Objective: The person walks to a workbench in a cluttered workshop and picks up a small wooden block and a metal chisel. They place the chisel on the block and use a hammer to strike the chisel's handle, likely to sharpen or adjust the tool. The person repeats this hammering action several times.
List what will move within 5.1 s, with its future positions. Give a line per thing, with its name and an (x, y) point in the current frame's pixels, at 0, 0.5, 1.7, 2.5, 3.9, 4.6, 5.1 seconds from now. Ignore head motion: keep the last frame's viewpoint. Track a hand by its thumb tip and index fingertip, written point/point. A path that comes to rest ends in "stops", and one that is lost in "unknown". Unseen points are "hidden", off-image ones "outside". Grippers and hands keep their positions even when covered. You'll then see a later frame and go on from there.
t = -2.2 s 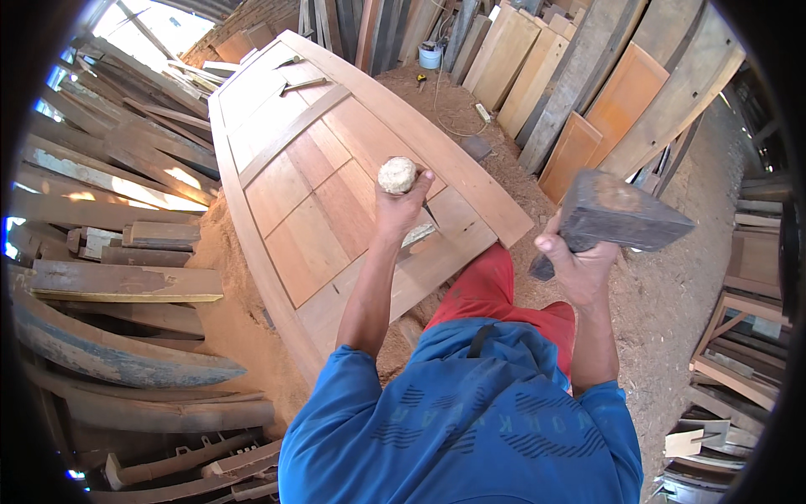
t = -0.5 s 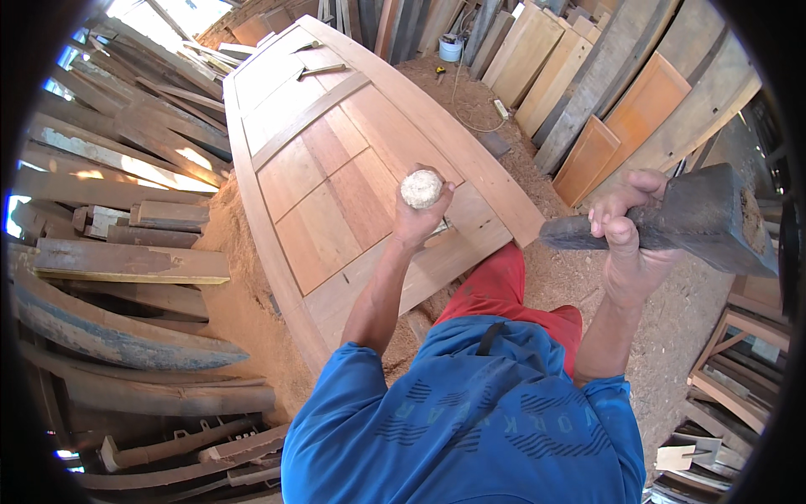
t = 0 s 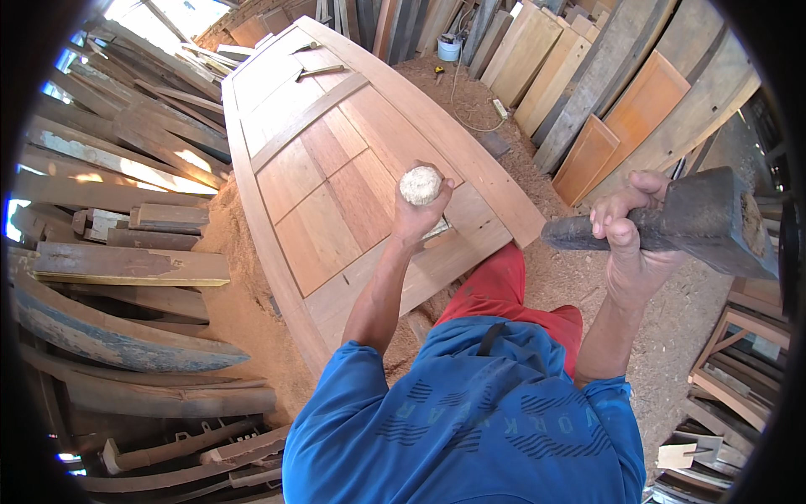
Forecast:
dark wooden mallet: (680, 227) (690, 203) (478, 200) (490, 259) (490, 235) (486, 257) (492, 257)
wide chisel with wooden handle: (421, 192) (428, 193) (437, 229) (376, 258) (381, 258) (374, 208) (398, 199)
small wooden block: (436, 231) (436, 231) (436, 231) (423, 237) (423, 243) (429, 248) (429, 248)
left hand: (450, 182)/(439, 180) (458, 186)/(445, 181) (462, 217)/(450, 205) (404, 244)/(400, 225) (409, 253)/(402, 223) (400, 196)/(386, 195) (423, 185)/(409, 186)
right hand: (609, 219)/(641, 174) (637, 189)/(658, 141) (506, 216)/(498, 199) (477, 268)/(487, 262) (456, 250)/(461, 235) (474, 260)/(485, 243) (491, 285)/(501, 274)

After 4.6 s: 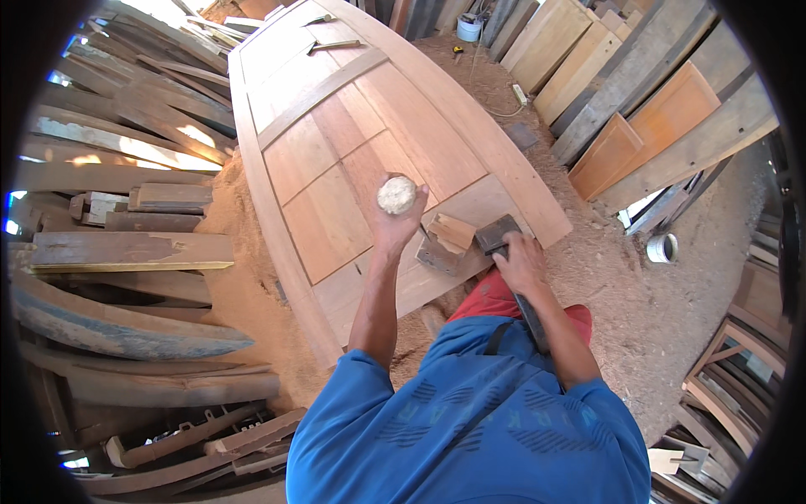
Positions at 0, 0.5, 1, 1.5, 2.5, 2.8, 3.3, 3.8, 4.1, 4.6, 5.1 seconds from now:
dark wooden mallet: (508, 256) (514, 257) (582, 186) (658, 201) (709, 207) (486, 221) (513, 218) (530, 233) stops
wide chisel with wooden handle: (397, 199) (422, 191) (444, 206) (444, 209) (432, 214) (432, 235) (459, 253) (540, 289) (551, 297) (540, 295) (515, 247)
thin wooden peg: hidden hidden hidden hidden hidden hidden hidden hidden hidden (442, 224) (481, 235)
left hand: (426, 188)/(410, 186) (450, 177)/(435, 177) (467, 196)/(450, 190) (463, 195)/(447, 194) (455, 201)/(441, 200) (455, 213)/(444, 200) (481, 246)/(473, 235) (529, 312)/(549, 301) (445, 242)/(447, 228) (446, 233)/(445, 234) (474, 247)/(480, 252)
right hand: (494, 257)/(506, 240) (510, 285)/(520, 274) (550, 240)/(563, 218) (579, 222)/(598, 207) (600, 192)/(619, 176) (505, 229)/(497, 207) (498, 233)/(505, 228) (536, 250)/(526, 249) (558, 271)/(554, 276) (528, 277)/(531, 273) (496, 240)/(507, 223)

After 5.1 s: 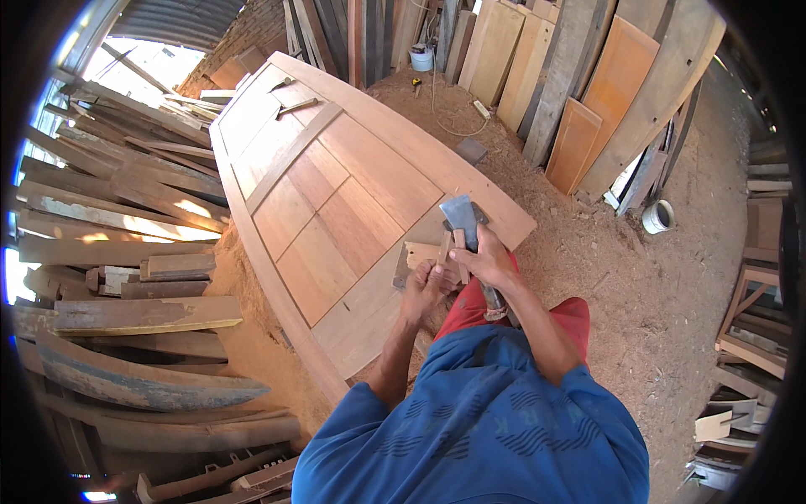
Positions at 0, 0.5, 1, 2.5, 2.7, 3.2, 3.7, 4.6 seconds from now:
wide chisel with wooden handle: (476, 256) (477, 238) (439, 321) (462, 319) (464, 323) (539, 327) (496, 300) (538, 317)
thin wooden peg: (443, 252) (409, 243) (434, 226) (466, 231) (461, 235) (466, 228) (472, 220) (497, 303)
left hand: (437, 264)/(446, 268) (402, 253)/(421, 254) (417, 241)/(431, 256) (442, 245)/(462, 251) (447, 251)/(468, 262) (418, 276)/(442, 284) (454, 222)/(477, 237) (457, 283)/(478, 297)
right hand: (455, 253)/(465, 235) (470, 213)/(469, 214) (429, 288)/(422, 286) (459, 283)/(447, 281) (457, 291)/(447, 281) (542, 285)/(537, 285) (505, 261)/(496, 259) (538, 291)/(528, 296)

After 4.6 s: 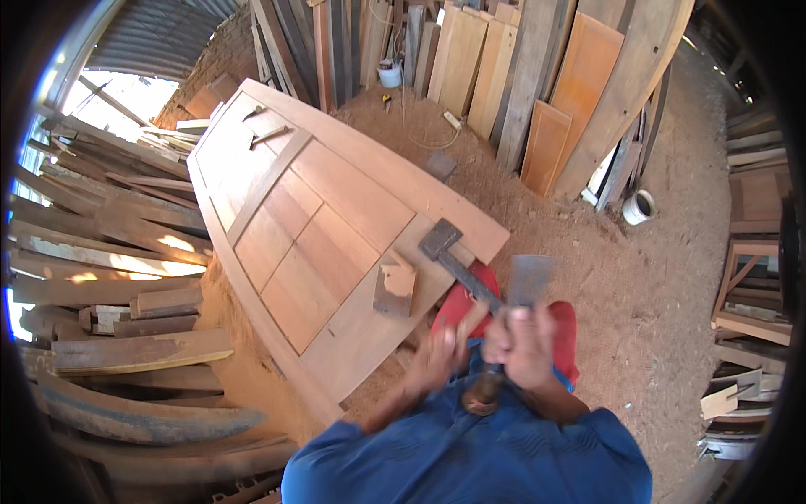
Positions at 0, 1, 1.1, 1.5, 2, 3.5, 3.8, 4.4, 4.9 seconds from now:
wide chisel with wooden handle: (508, 334) (444, 352) (447, 353) (457, 354) (478, 325) (516, 344) (501, 296) (489, 317) (459, 357)
thin wooden peg: (470, 321) (445, 245) (445, 249) (449, 255) (446, 256) (481, 326) (474, 297) (462, 258) (459, 259)
left hand: (428, 306)/(450, 317) (421, 265)/(443, 272) (422, 276)/(443, 280) (428, 289)/(451, 287) (419, 273)/(446, 287) (457, 344)/(464, 353) (465, 310)/(470, 312) (450, 272)/(466, 285) (435, 288)/(455, 290)
right hand: (505, 308)/(496, 314) (435, 322)/(429, 326) (439, 325)/(433, 330) (453, 324)/(446, 327) (483, 287)/(479, 289) (535, 321)/(529, 327) (489, 285)/(499, 273) (493, 280)/(486, 281) (454, 329)/(446, 328)

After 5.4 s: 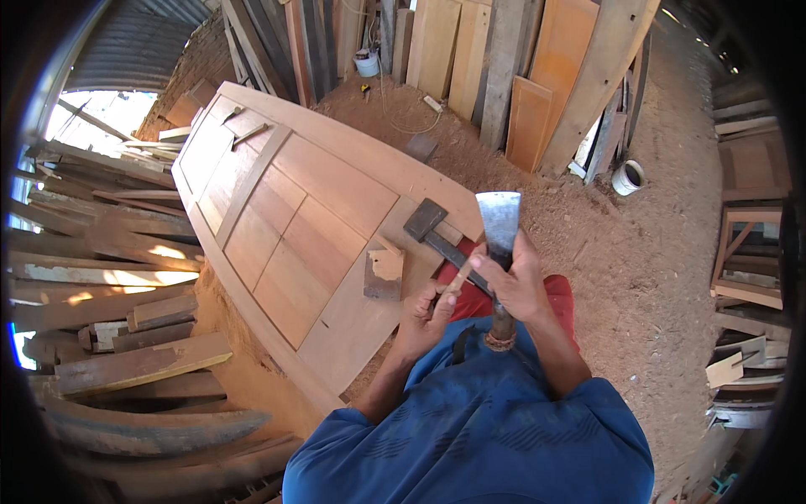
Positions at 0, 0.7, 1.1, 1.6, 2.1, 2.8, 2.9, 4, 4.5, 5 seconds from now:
wide chisel with wooden handle: (500, 271) (480, 288) (444, 325) (496, 310) (459, 334) (454, 332) (462, 335) (480, 326) (497, 288) (487, 291)
thin wooden peg: (458, 280) (417, 227) (434, 224) (441, 282) (450, 237) (448, 230) (450, 242) (459, 281) (460, 274) (444, 262)
left hand: (451, 299)/(453, 299) (418, 241)/(438, 246) (410, 238)/(438, 244) (427, 288)/(445, 304) (426, 258)/(454, 266) (425, 247)/(450, 252) (430, 265)/(456, 273) (443, 295)/(452, 307) (458, 288)/(458, 278) (453, 275)/(456, 252)
right hand: (482, 253)/(492, 245) (481, 248)/(475, 250) (438, 294)/(430, 289) (498, 279)/(491, 278) (452, 308)/(447, 305) (448, 303)/(441, 301) (457, 310)/(449, 306) (481, 304)/(474, 294) (488, 263)/(491, 256) (472, 272)/(475, 258)

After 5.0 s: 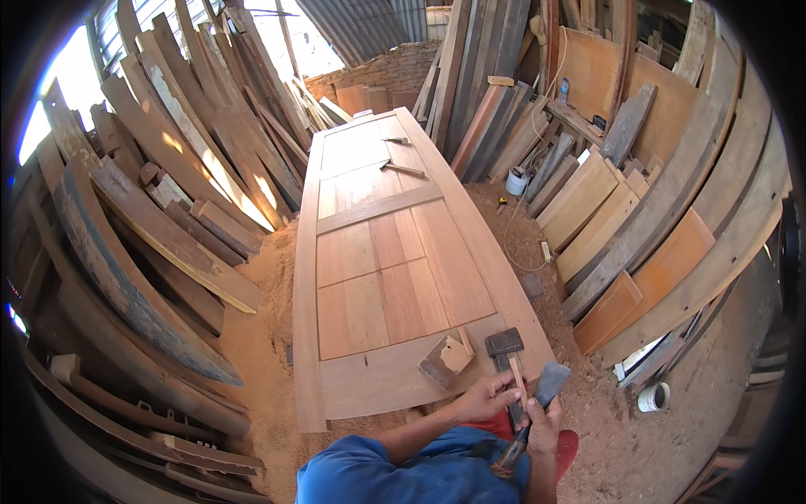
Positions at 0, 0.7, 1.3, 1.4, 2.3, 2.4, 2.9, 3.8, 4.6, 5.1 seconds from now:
wide chisel with wooden handle: (530, 418) (537, 425) (522, 447) (525, 446) (535, 444) (557, 453) (519, 438) (554, 434) (531, 429) (516, 441)
thin wooden peg: (518, 381) (554, 359) (552, 387) (551, 385) (508, 441) (504, 445) (551, 377) (522, 410) (538, 371) (526, 390)
left hand: (519, 392)/(529, 378) (538, 364)/(542, 380) (528, 394)/(541, 397) (520, 405)/(529, 410) (521, 411)/(511, 426) (500, 423)/(491, 439) (529, 379)/(535, 389) (508, 419)/(503, 426) (523, 375)/(529, 390) (522, 394)/(529, 403)
right hand: (531, 398)/(536, 390) (557, 403)/(553, 395) (535, 426)/(529, 423) (544, 426)/(538, 425) (550, 426)/(545, 423) (571, 437)/(566, 435) (532, 417)/(525, 413) (567, 420)/(573, 412) (552, 405)/(547, 402) (530, 421)/(525, 415)

